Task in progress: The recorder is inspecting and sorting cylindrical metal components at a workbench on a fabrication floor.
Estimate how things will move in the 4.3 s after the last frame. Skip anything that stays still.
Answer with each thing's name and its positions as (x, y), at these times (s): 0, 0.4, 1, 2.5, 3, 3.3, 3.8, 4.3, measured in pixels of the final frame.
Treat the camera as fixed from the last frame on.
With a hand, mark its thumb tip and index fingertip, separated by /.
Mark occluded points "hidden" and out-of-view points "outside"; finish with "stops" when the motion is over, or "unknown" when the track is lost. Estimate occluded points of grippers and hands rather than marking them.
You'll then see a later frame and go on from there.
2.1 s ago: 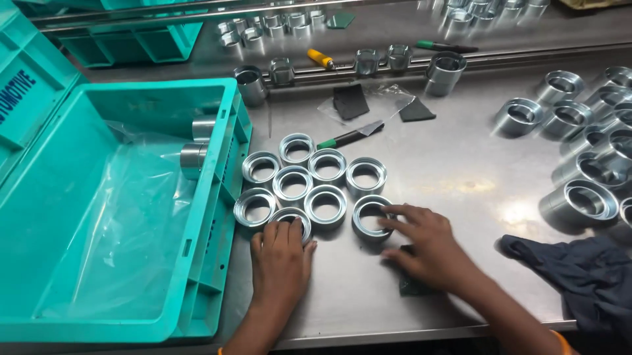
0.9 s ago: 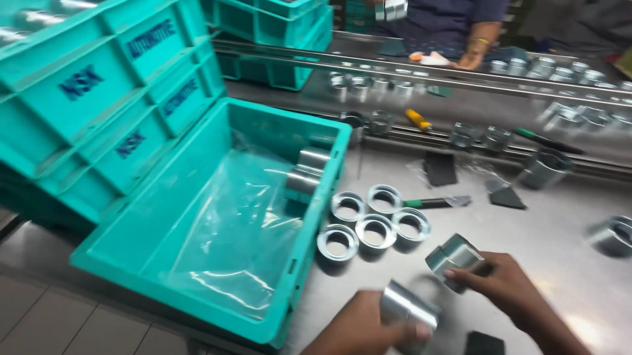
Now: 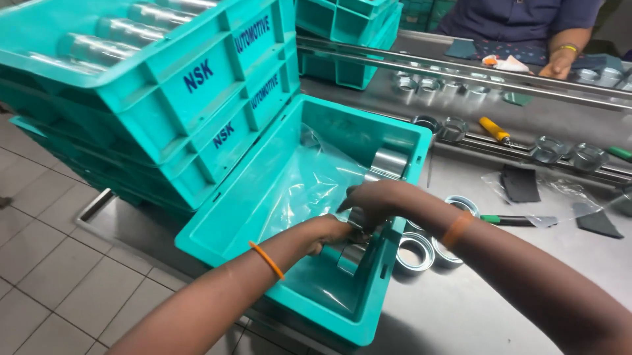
shiny metal ring: (423, 220) (423, 220) (423, 220) (423, 220) (423, 220) (423, 220) (432, 235) (409, 149)
pair of shiny metal rings: (359, 217) (375, 213) stops
pair of shiny metal rings: (352, 255) (367, 252) (358, 243) stops
pair of shiny metal rings: (413, 253) (413, 253) (415, 252) (345, 262) (332, 293) (341, 284) stops
pair of shiny metal rings: (498, 242) (495, 241) (482, 213) (401, 180) (357, 193) (338, 199) stops
left hand: (373, 239)/(350, 234) (373, 235)/(352, 245) (449, 281)/(432, 249) (360, 278)/(343, 269) (350, 283)/(346, 274) (353, 258)/(325, 267) (294, 220)/(259, 227) (306, 225)/(290, 212)
right hand: (372, 227)/(343, 208) (502, 257)/(504, 247) (473, 237)/(479, 224) (399, 217)/(401, 181) (337, 224)/(331, 213) (370, 196)/(358, 174) (440, 257)/(449, 247) (423, 172)/(423, 149)

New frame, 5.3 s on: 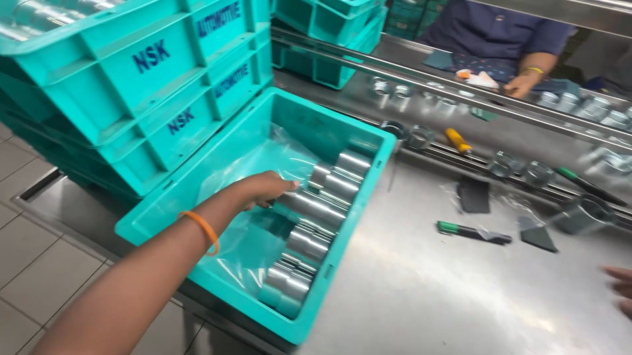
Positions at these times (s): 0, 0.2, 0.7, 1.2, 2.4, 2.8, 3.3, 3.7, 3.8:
shiny metal ring: hidden hidden outside outside outside (522, 303) (541, 299) (548, 300) (549, 297)
pair of shiny metal rings: (294, 199) (287, 185) hidden hidden hidden hidden hidden hidden hidden
left hand: (300, 184)/(282, 183) (302, 168)/(288, 171) (315, 131)/(294, 121) (441, 123)/(423, 99) (521, 351)/(520, 311) (508, 286)/(502, 291) (547, 324)/(544, 313) stops
right hand: (597, 271)/(597, 254) (553, 291)/(549, 280) (500, 287)/(492, 279) (608, 307)/outside (593, 320)/(606, 309) (529, 301)/(524, 273) (526, 297)/(517, 274) (522, 298)/(510, 280) (522, 297)/(515, 276)

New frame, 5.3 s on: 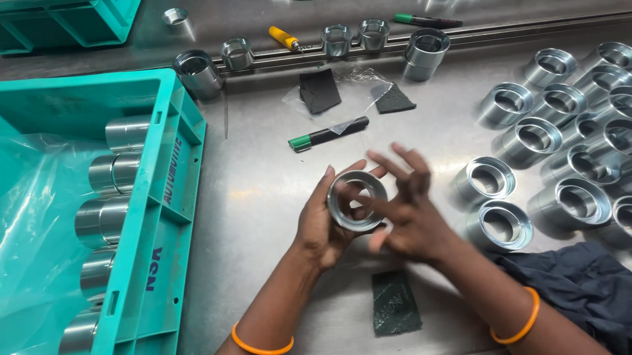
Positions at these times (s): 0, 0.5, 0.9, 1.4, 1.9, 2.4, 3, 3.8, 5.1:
shiny metal ring: (357, 200) (337, 213) (263, 197) stops
shiny metal ring: (485, 182) (473, 177) (393, 187) (399, 190) (390, 197) (355, 195) (364, 221) (278, 184) (278, 184)
shiny metal ring: (500, 227) (500, 227) (500, 227) (500, 227) (500, 227) (500, 227) (500, 227) (399, 201) (386, 196)
left hand: (318, 171)/(355, 162) (363, 215)/(318, 145) (349, 187)/(343, 176) (410, 221)/(407, 203) (399, 213)/(399, 203) (319, 174)/(364, 182) (351, 191)/(341, 164) (390, 208)/(395, 208) (391, 214)/(394, 209)
right hand: (372, 242)/(348, 195) (455, 162)/(476, 152) (401, 189)/(387, 160) (391, 197)/(382, 170) (389, 196)/(379, 163) (375, 217)/(371, 186) (416, 196)/(415, 206) (387, 196)/(376, 172) (386, 194)/(375, 174)

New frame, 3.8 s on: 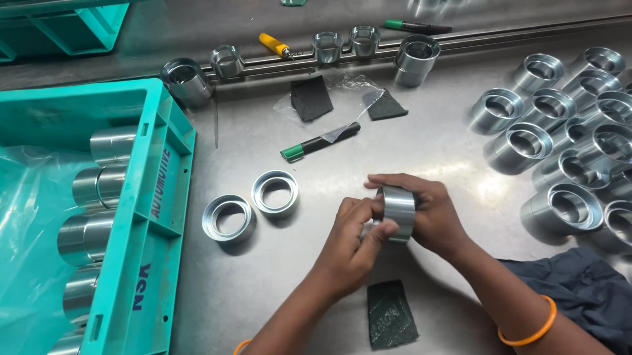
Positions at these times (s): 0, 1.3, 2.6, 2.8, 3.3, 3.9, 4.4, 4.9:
shiny metal ring: (395, 213) (380, 210) (336, 228) (314, 236) (267, 251) stops
shiny metal ring: (523, 145) (523, 145) (523, 145) (490, 151) (406, 225) (397, 213) (390, 212) (386, 216)
left hand: (386, 219)/(390, 218) (387, 225)/(390, 220) (362, 236)/(339, 177) (330, 230)/(333, 205) (404, 236)/(401, 222) (413, 252)/(404, 234) (405, 248)/(396, 233) (398, 239)/(397, 228)
right hand: (382, 205)/(370, 182) (381, 204)/(369, 183) (444, 153)/(462, 136) (455, 155)/(462, 140) (392, 210)/(385, 182) (380, 220)/(372, 192) (378, 224)/(367, 189) (383, 213)/(375, 186)

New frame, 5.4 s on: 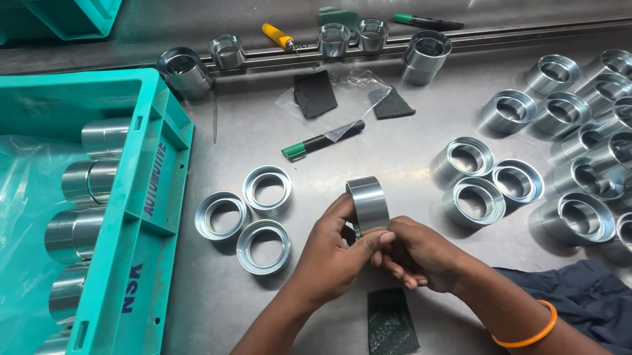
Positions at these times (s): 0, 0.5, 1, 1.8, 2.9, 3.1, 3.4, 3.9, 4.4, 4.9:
shiny metal ring: (367, 205) (358, 208) (366, 217) (369, 223) (456, 70) stops
shiny metal ring: (465, 161) (465, 161) (465, 161) (465, 161) (465, 161) (465, 161) (465, 161) (446, 162) (395, 207) (389, 207)
left hand: (394, 236)/(386, 214) (369, 215)/(368, 211) (358, 215)/(375, 223) (338, 204)/(364, 230) (403, 271)/(397, 234) (397, 269)/(393, 233) (387, 258)/(383, 226) (357, 203)/(302, 169) (346, 191)/(349, 188) (403, 239)/(398, 222)
right hand: (382, 221)/(378, 256) (387, 211)/(378, 269) (392, 208)/(360, 196) (394, 210)/(356, 226) (503, 57)/(522, 46) (504, 76)/(539, 63) (492, 102)/(515, 93) (441, 156)/(457, 140) (405, 206)/(392, 173) (382, 207)/(368, 181)

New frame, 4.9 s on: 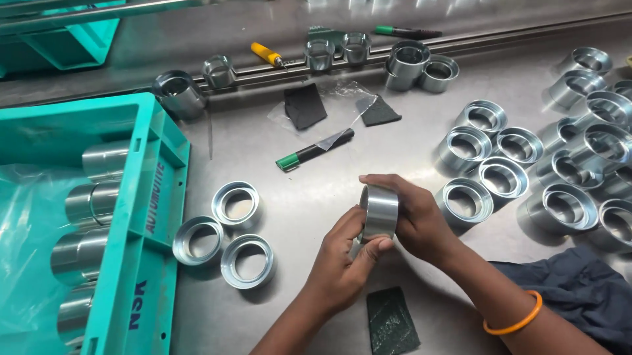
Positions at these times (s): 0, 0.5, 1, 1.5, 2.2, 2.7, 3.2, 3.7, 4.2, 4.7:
shiny metal ring: (379, 211) (380, 214) (362, 209) (339, 219) (339, 244) (274, 221) stops
shiny metal ring: (464, 203) (464, 203) (464, 203) (464, 203) (464, 203) (381, 206) (386, 225) (382, 224) (364, 223) (353, 223)
left hand: (392, 242)/(388, 226) (389, 244)/(386, 232) (356, 213)/(372, 214) (294, 195)/(344, 193) (338, 232)/(291, 173) (342, 217)/(334, 205) (390, 264)/(383, 244) (388, 260)/(380, 238) (380, 254)/(374, 221) (343, 231)/(366, 221)
right hand: (374, 212)/(360, 187) (374, 213)/(360, 196) (378, 208)/(365, 187) (355, 246)/(351, 210) (395, 213)/(392, 223) (387, 219)/(376, 190) (367, 229)/(359, 203) (373, 232)/(366, 217) (372, 238)/(363, 256) (359, 240)/(365, 283)

